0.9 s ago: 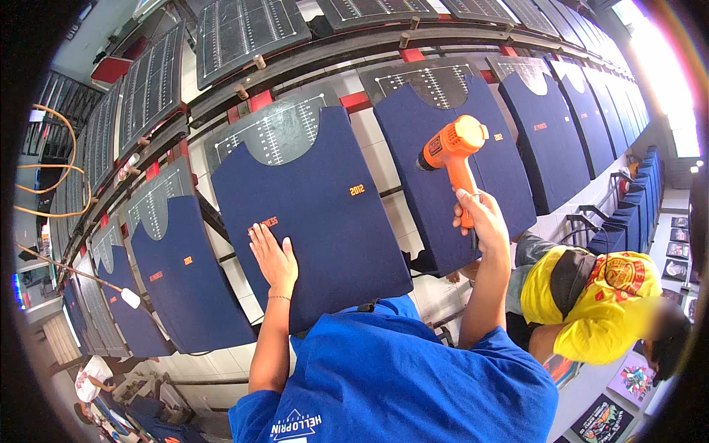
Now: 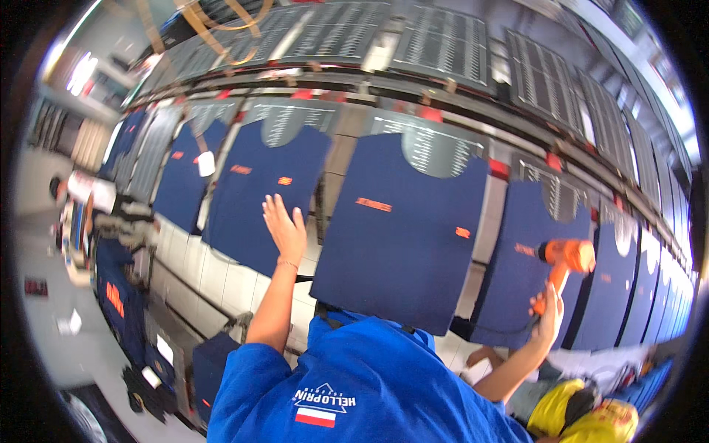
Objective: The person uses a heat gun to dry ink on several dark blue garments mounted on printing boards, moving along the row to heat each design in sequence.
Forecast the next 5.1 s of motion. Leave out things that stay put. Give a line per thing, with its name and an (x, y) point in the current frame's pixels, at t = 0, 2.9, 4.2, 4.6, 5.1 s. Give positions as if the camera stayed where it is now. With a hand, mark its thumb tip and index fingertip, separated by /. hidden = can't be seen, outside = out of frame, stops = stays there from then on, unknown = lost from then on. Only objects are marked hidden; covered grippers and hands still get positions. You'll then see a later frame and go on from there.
orange heat gun: (567, 259) (173, 410) outside stops
right hand: (553, 284)/(547, 284) (166, 398)/(177, 397) outside/(222, 438) stops

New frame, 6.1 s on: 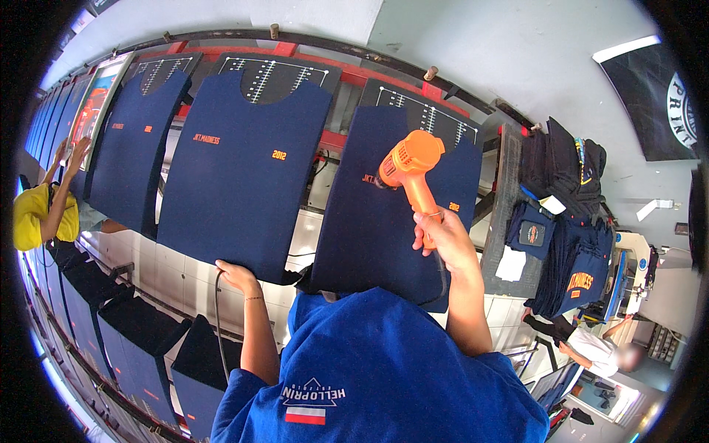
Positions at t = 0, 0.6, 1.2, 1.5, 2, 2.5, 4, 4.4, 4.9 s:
orange heat gun: (411, 167) (418, 170) (425, 173) (428, 176) (415, 192) (325, 290) (168, 130) (178, 105) (179, 113)
black power cord: (217, 305) (216, 305) (217, 303) (215, 302) (209, 292) (246, 313) (125, 273) (115, 249) (115, 249)
left hand: (216, 260)/(223, 258) (216, 261)/(222, 257) (216, 259)/(221, 258) (215, 259)/(220, 257) (212, 252)/(220, 252) (249, 299)/(260, 308) (122, 236)/(133, 235) (111, 216)/(120, 212) (113, 217)/(126, 218)
right hand: (415, 215)/(411, 213) (420, 217)/(419, 223) (426, 219)/(424, 225) (428, 224)/(426, 228) (405, 250)/(397, 240) (358, 344)/(347, 307) (157, 188)/(177, 179) (168, 145)/(180, 149) (164, 154)/(173, 163)

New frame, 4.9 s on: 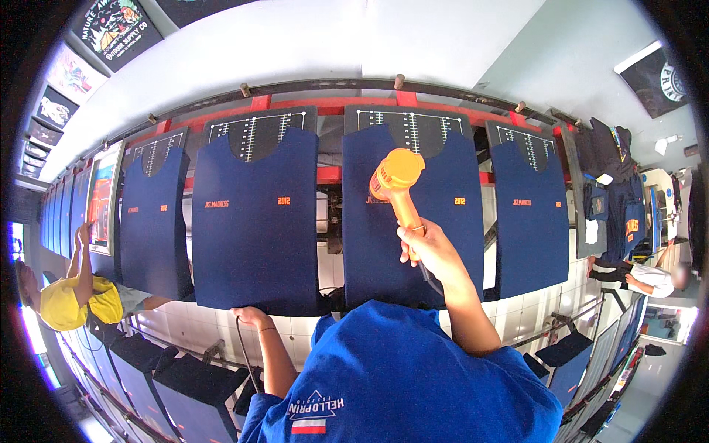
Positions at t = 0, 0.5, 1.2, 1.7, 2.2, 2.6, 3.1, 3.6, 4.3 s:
orange heat gun: (397, 181) (388, 181) (388, 181) (398, 181) (405, 182) (418, 182) (429, 185) (375, 222) (197, 233)
black power cord: (241, 341) (242, 339) (243, 340) (243, 340) (242, 339) (242, 340) (252, 359) (201, 359) (124, 324)
left hand: (228, 308)/(241, 303) (231, 306)/(239, 301) (230, 306)/(241, 299) (230, 307)/(244, 303) (228, 306)/(243, 302) (229, 306)/(240, 300) (240, 329)/(252, 325) (180, 320)/(193, 312) (116, 291)/(127, 288)
right hand: (401, 227)/(402, 233) (396, 228)/(398, 232) (398, 228)/(400, 232) (405, 229)/(407, 233) (414, 229)/(415, 231) (425, 226)/(423, 228) (434, 226)/(432, 232) (391, 269)/(377, 264) (206, 284)/(208, 265)

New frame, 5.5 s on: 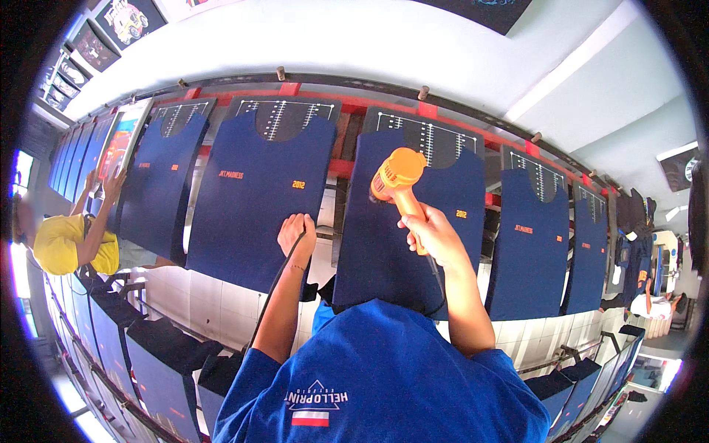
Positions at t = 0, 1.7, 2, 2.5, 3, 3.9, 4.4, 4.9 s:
orange heat gun: (398, 181) (403, 182) (410, 181) (420, 184) (425, 188) (385, 229) (244, 222) (192, 173)
black power cord: (281, 269) (283, 270) (284, 269) (282, 268) (281, 263) (266, 315) (170, 306) (139, 274)
left hand: (306, 216)/(304, 224) (306, 215)/(303, 224) (306, 215)/(304, 224) (306, 215)/(304, 224) (305, 215)/(303, 223) (303, 294)/(312, 294) (182, 283)/(187, 280) (144, 249)/(146, 248)
right hand: (404, 217)/(401, 213) (410, 219)/(407, 214) (412, 220)/(410, 213) (424, 222)/(420, 214) (423, 229)/(421, 223) (380, 273)/(377, 261) (246, 267)/(252, 251) (187, 211)/(197, 206)

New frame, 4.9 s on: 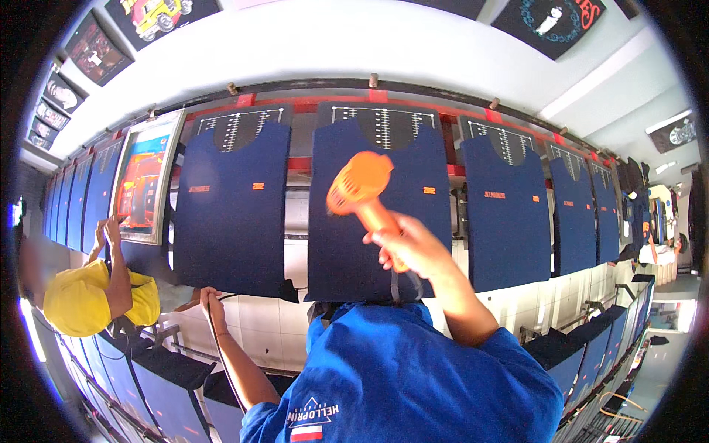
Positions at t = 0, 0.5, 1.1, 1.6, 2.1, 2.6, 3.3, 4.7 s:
orange heat gun: (361, 189) (349, 168) (342, 166) (346, 166) (357, 165) (370, 168) (385, 166) (166, 169)
black power cord: (213, 326) (220, 324) (224, 325) (222, 324) (223, 325) (222, 325) (217, 327) (165, 320)
left hand: (211, 294)/(214, 292) (208, 288)/(212, 285) (209, 290)/(212, 287) (208, 289)/(212, 286) (208, 288)/(212, 285) (208, 289)/(210, 285) (207, 288)/(211, 284) (160, 287)/(160, 282)
right hand: (375, 234)/(368, 227) (360, 200)/(360, 199) (353, 198)/(352, 194) (356, 200)/(355, 197) (364, 201)/(365, 197) (378, 202)/(376, 195) (391, 202)/(387, 197) (171, 197)/(180, 191)

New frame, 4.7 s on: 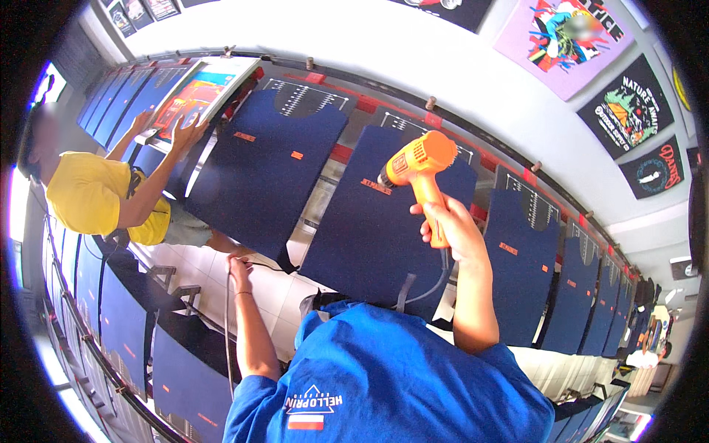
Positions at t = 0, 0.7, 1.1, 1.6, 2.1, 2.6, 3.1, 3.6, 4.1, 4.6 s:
orange heat gun: (421, 166) (378, 160) (373, 158) (379, 158) (382, 161) (391, 163) (392, 167) (401, 169) (406, 174) (376, 156)
black power cord: (227, 297) (244, 290) stops
right hand: (427, 204)/(420, 197) (385, 192)/(382, 188) (380, 189)/(377, 188) (382, 190)/(381, 186) (387, 192)/(386, 190) (394, 195)/(392, 192) (398, 198)/(396, 194) (404, 203)/(402, 198) (408, 207)/(407, 201) (381, 186)/(376, 186)

